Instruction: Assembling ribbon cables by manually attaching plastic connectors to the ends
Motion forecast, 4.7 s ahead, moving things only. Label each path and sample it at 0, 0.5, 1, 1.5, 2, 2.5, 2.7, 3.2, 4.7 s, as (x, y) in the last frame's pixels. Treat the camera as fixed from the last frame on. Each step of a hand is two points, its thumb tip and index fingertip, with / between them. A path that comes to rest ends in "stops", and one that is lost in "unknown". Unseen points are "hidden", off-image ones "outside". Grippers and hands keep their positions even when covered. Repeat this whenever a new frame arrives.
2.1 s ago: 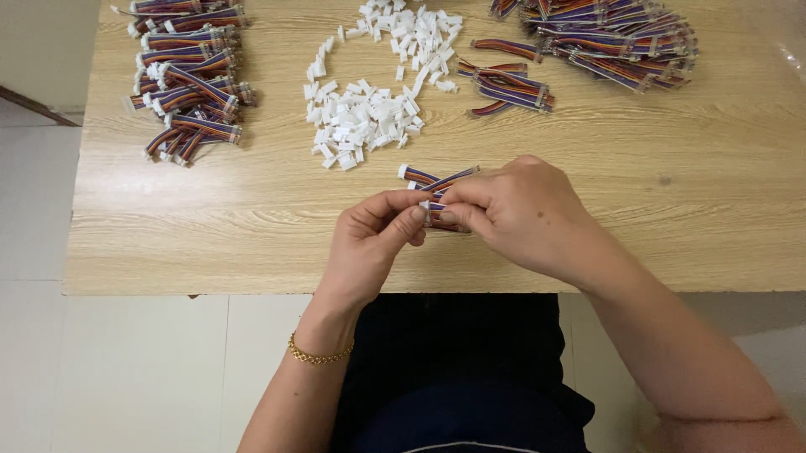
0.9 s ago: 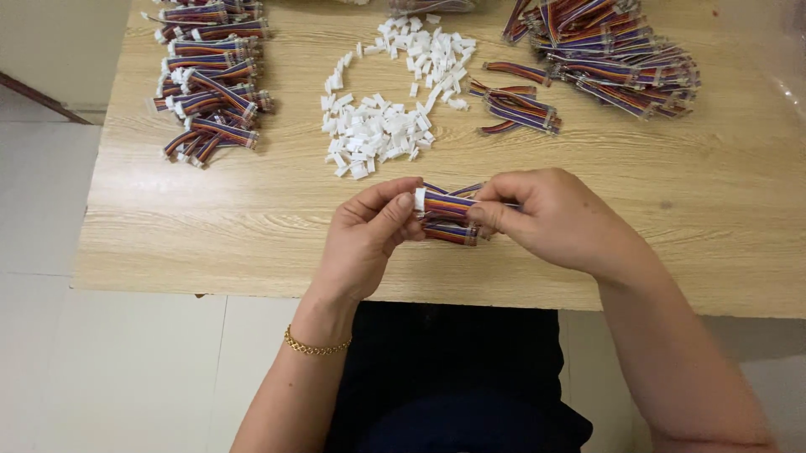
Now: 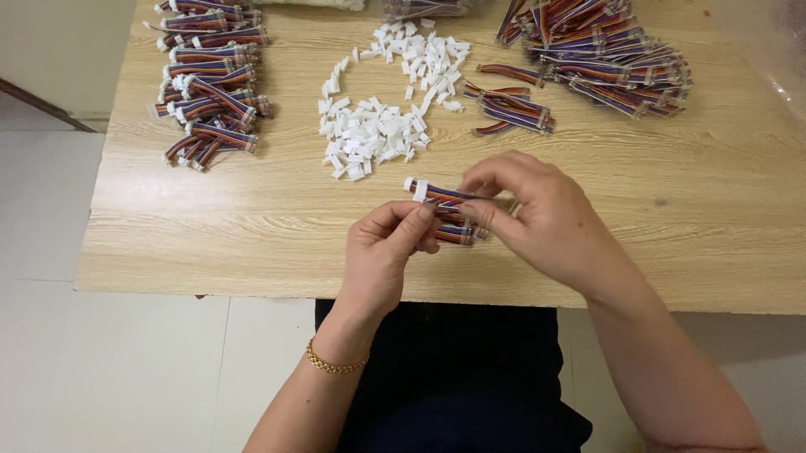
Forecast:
multicolored ribbon cable with white connector: (453, 199) (453, 203) (451, 205) (447, 207) (445, 215) (444, 217) (443, 215) (441, 214) (439, 209)
left hand: (426, 212)/(430, 219) (439, 215)/(445, 210) (422, 213)/(431, 211) (391, 201)/(403, 193) (416, 213)/(425, 196) (416, 217)/(426, 200) (415, 217)/(423, 198) stops
right hand: (462, 207)/(465, 193) (454, 211)/(458, 218) (444, 217)/(444, 222) (443, 219)/(445, 228) (443, 234)/(443, 239) (450, 233)/(458, 243) (450, 227)/(458, 237) (450, 223)/(461, 236) (445, 214)/(455, 226)

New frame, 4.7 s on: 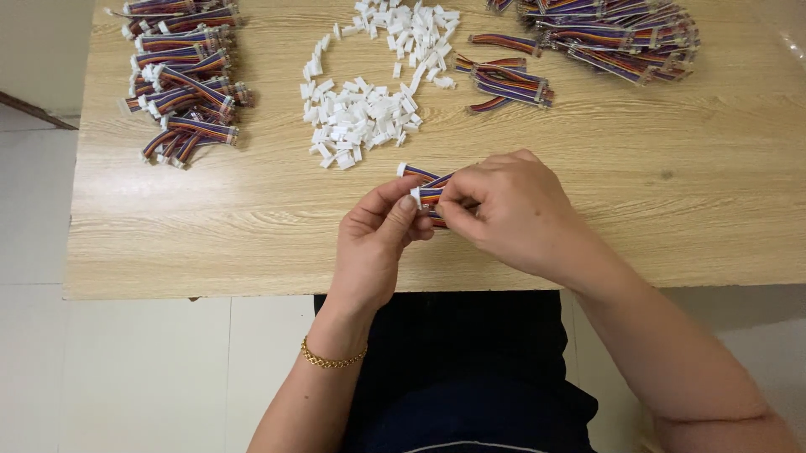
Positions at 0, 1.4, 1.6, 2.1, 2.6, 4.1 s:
multicolored ribbon cable with white connector: (438, 198) (439, 194) (437, 189) (463, 208) (467, 216) (437, 172)
left hand: (411, 202)/(419, 181) (415, 200)/(418, 180) (414, 195)/(419, 176) (433, 208)/(441, 183) (439, 217)/(449, 187) (404, 177)/(407, 160)
right hand: (444, 204)/(456, 215) (446, 202)/(457, 208) (446, 194)/(453, 206) (466, 221)/(477, 230) (477, 231)/(483, 240) (452, 194)/(445, 184)

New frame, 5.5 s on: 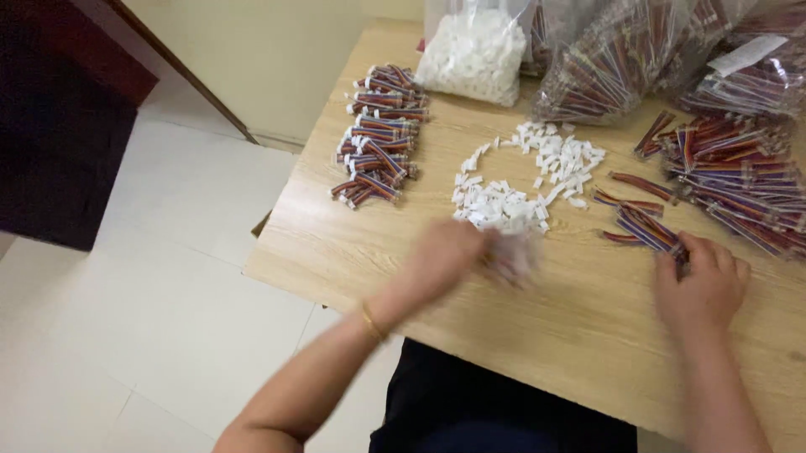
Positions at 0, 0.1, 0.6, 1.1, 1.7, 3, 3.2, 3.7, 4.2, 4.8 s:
bunch of ribbon cables with white connectors: (504, 254) (427, 162) (389, 121) hidden hidden hidden hidden hidden hidden hidden
multicolored ribbon cable: (650, 226) (650, 226) (650, 226) (681, 235) (643, 293) (603, 300) (598, 301) (558, 331) (545, 332) (546, 321)
left hand: (474, 244)/(473, 244) (402, 156)/(403, 153) (374, 144)/(375, 105) (509, 241)/(524, 204) (634, 302)/(640, 293) (569, 306)/(569, 312) (563, 308)/(564, 313) (552, 327)/(549, 328) (538, 327)/(538, 325) (537, 318)/(534, 314)
right hand: (669, 256)/(683, 237) (664, 256)/(680, 237) (664, 253)/(682, 235) (695, 260)/(731, 238) (668, 281)/(678, 281) (654, 284)/(648, 281) (638, 286)/(639, 275) (563, 326)/(573, 329) (552, 327)/(551, 334) (551, 322)/(546, 327)

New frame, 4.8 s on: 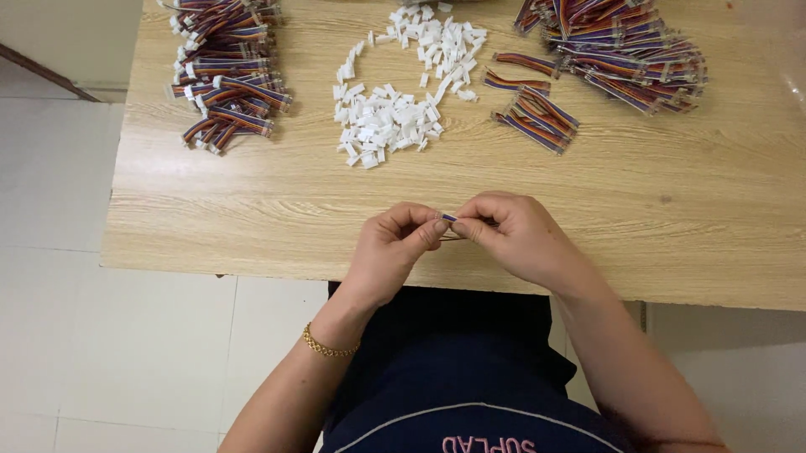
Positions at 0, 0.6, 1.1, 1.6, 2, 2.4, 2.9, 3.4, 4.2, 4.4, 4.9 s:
multicolored ribbon cable: (453, 225) (457, 226) (456, 234) (475, 223) (477, 215) (459, 227) stops
small white plastic connector: hidden hidden hidden hidden (441, 170) (434, 213) (435, 212) stops
left hand: (444, 224)/(441, 221) (445, 220)/(445, 219) (448, 221)/(446, 225) (431, 142)/(424, 136) (445, 165)/(445, 155) (424, 207)/(436, 195) (426, 207)/(437, 195) (429, 208)/(440, 197) stops
right hand: (456, 225)/(453, 231) (458, 225)/(457, 232) (456, 230)/(451, 235) (475, 222)/(472, 226) (476, 214)/(473, 221) (457, 229)/(457, 236) (457, 226)/(457, 234) (459, 227)/(459, 236) (462, 227)/(463, 237) (462, 233)/(467, 241) (464, 225)/(465, 234)

